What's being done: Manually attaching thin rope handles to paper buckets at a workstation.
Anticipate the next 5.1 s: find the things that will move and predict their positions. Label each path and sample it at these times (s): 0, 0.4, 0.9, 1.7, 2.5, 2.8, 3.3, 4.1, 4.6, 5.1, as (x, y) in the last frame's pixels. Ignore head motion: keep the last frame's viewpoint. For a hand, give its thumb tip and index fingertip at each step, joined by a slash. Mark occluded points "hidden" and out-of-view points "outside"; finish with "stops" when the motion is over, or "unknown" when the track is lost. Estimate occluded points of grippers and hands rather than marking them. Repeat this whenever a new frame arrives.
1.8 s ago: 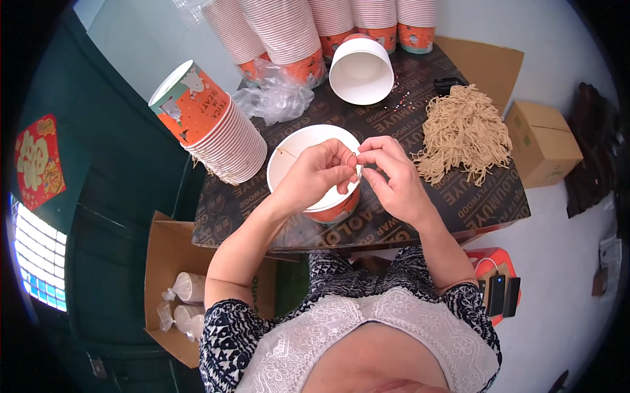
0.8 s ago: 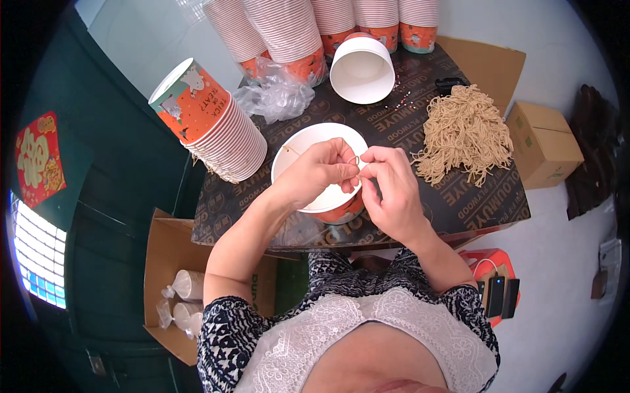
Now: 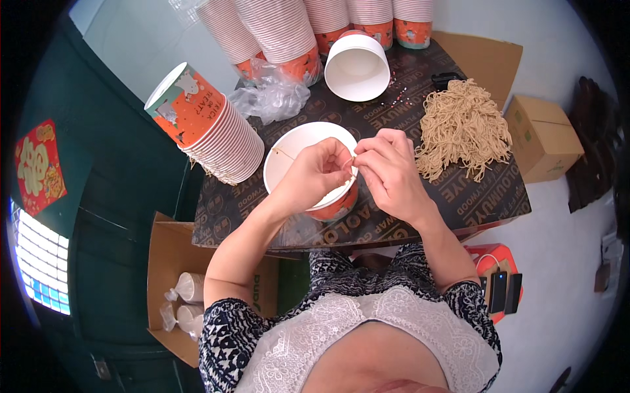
thin tan rope handle: (343, 165) (343, 167) (293, 158) (291, 157) (293, 156) (293, 156) (293, 156) (344, 171) (326, 189) (341, 186)
left hand: (350, 178)/(347, 167) (346, 170)/(345, 161) (350, 170)/(345, 161) (350, 169)/(348, 161) (349, 170)/(344, 161) (346, 171)/(343, 161) (348, 171)/(344, 162) (338, 168)/(336, 166) (324, 151)/(323, 164) (341, 189)/(332, 198)
right hand: (364, 169)/(362, 164) (359, 167)/(358, 164) (359, 169)/(350, 165) (354, 167)/(348, 166) (352, 165)/(347, 163) (357, 159)/(352, 156) (349, 166)/(345, 165) (368, 171)/(371, 170) (376, 170)/(374, 167) (357, 194)/(361, 189)

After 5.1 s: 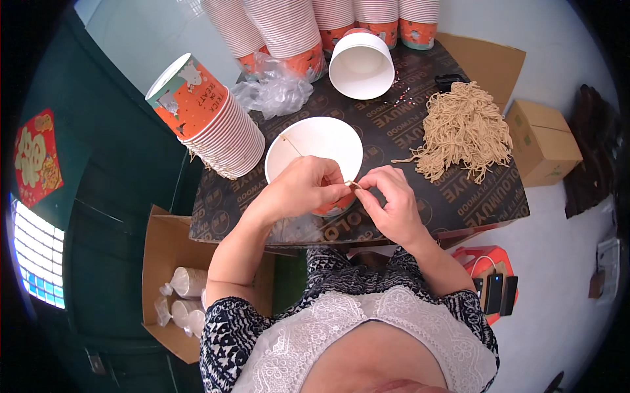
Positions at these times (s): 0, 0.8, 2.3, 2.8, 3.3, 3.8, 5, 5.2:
left hand: (344, 186)/(335, 195) (331, 163)/(320, 184) (348, 163)/(334, 184) (344, 180)/(340, 188) (346, 179)/(347, 172) (346, 179)/(347, 174) (343, 194)/(342, 191) (343, 195)/(344, 192)
right hand: (360, 192)/(364, 187) (334, 208)/(361, 189) (352, 185)/(360, 192) (350, 191)/(357, 200) (354, 191)/(358, 195) (361, 186)/(364, 182) stops

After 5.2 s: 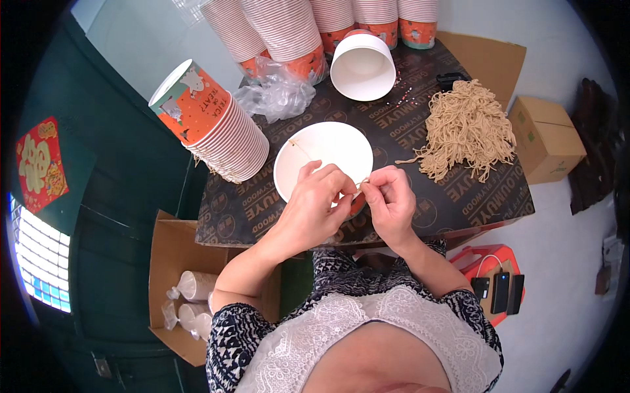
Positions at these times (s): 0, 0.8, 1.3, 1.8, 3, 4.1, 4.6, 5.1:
orange Halloween paper bucket: (324, 170) (325, 169) (322, 170) (321, 171) (290, 179) (124, 136) (167, 86) (193, 100)
thin tan rope handle: (351, 188) (354, 183) (354, 182) (359, 171) (322, 144) (167, 161) hidden hidden
left hand: (346, 198)/(347, 194) (349, 182)/(352, 179) (353, 192)/(352, 188) (338, 197)/(339, 197) (248, 233)/(258, 190) (100, 122)/(110, 133) (164, 57)/(158, 74) (197, 74)/(176, 68)
right hand: (363, 185)/(370, 184) (363, 185)/(363, 186) (364, 184)/(360, 188) (382, 168)/(386, 176) (344, 222)/(346, 215) (389, 190)/(382, 192) (386, 193)/(381, 195) (380, 201)/(375, 202)

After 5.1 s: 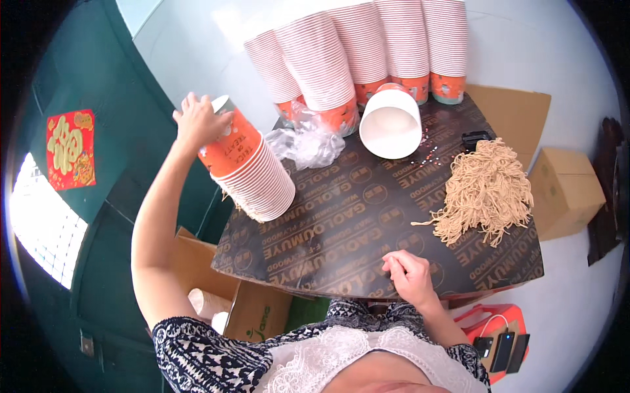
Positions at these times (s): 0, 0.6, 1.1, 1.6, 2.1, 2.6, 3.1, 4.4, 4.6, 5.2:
orange Halloween paper bucket: (391, 129) (389, 128) (387, 130) (370, 137) (373, 141) (375, 142) (364, 144) (339, 222) (338, 234) (337, 239)
left hand: (233, 114)/(214, 103) (378, 107)/(379, 101) (371, 109)/(375, 104) (351, 119)/(354, 108) (358, 125)/(360, 119) (361, 123)/(361, 119) (353, 122)/(352, 118) (300, 205)/(308, 205) (301, 204)/(308, 206) (289, 262)/(286, 244)
right hand: (391, 259)/(386, 259) (378, 269)/(379, 266) (376, 273)/(378, 271) (378, 269)/(379, 267) (379, 269)/(380, 267) (378, 269)/(379, 269) (378, 269)/(379, 267) (422, 235)/(418, 234) (444, 214)/(443, 213) (444, 208)/(444, 207)

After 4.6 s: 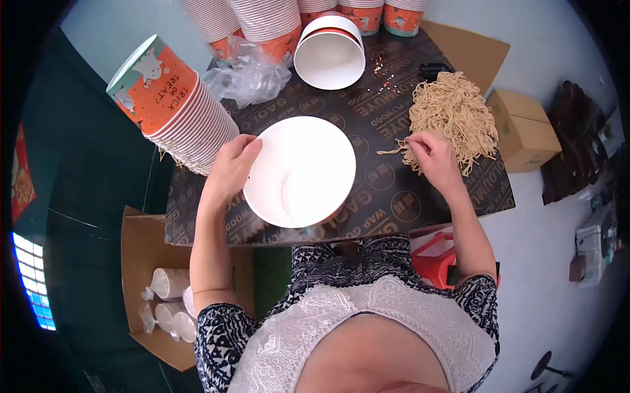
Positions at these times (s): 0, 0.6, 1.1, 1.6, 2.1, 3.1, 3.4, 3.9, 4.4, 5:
orange Halloween paper bucket: (299, 172) (303, 178) (304, 170) (292, 151) (301, 144) (337, 164) (318, 132) (312, 146) (295, 152) (287, 149)
left hand: (254, 144)/(261, 146) (254, 214)/(246, 194) (286, 223)/(278, 205) (255, 193)/(253, 174) (295, 171)/(298, 166) (297, 154)/(304, 149) (305, 178)/(313, 175) (341, 198)/(341, 189) (334, 195)/(328, 192) (327, 183)/(321, 186)
right hand: (414, 144)/(413, 142) (411, 138)/(411, 136) (396, 126)/(397, 127) (384, 130)/(378, 120) (351, 147)/(343, 137) (355, 150)/(355, 136) (358, 159)/(357, 148) (360, 191)/(357, 182) (349, 192)/(346, 182) (342, 185)/(342, 176)

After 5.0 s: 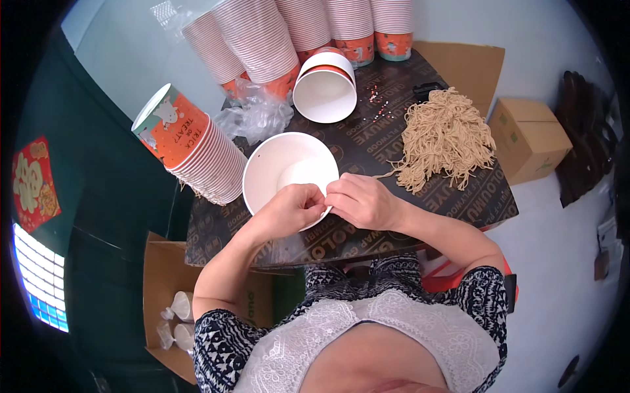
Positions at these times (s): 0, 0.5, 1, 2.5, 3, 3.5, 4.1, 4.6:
thin tan rope handle: hidden hidden hidden (362, 167) (372, 209) (373, 219) (377, 205) (375, 205)
left hand: (323, 209)/(318, 211) (309, 161)/(308, 167) (367, 90)/(360, 94) (285, 214)/(282, 208) (289, 222)/(295, 235) (320, 227)/(317, 240) (296, 231)/(296, 235) (270, 209)/(270, 214)
right hand: (335, 209)/(332, 200) (349, 180)/(342, 166) (427, 112)/(423, 112) (363, 174)/(364, 171) (338, 226)/(341, 224) (333, 239)/(334, 236) (334, 205)/(337, 210) (329, 202)/(334, 204)

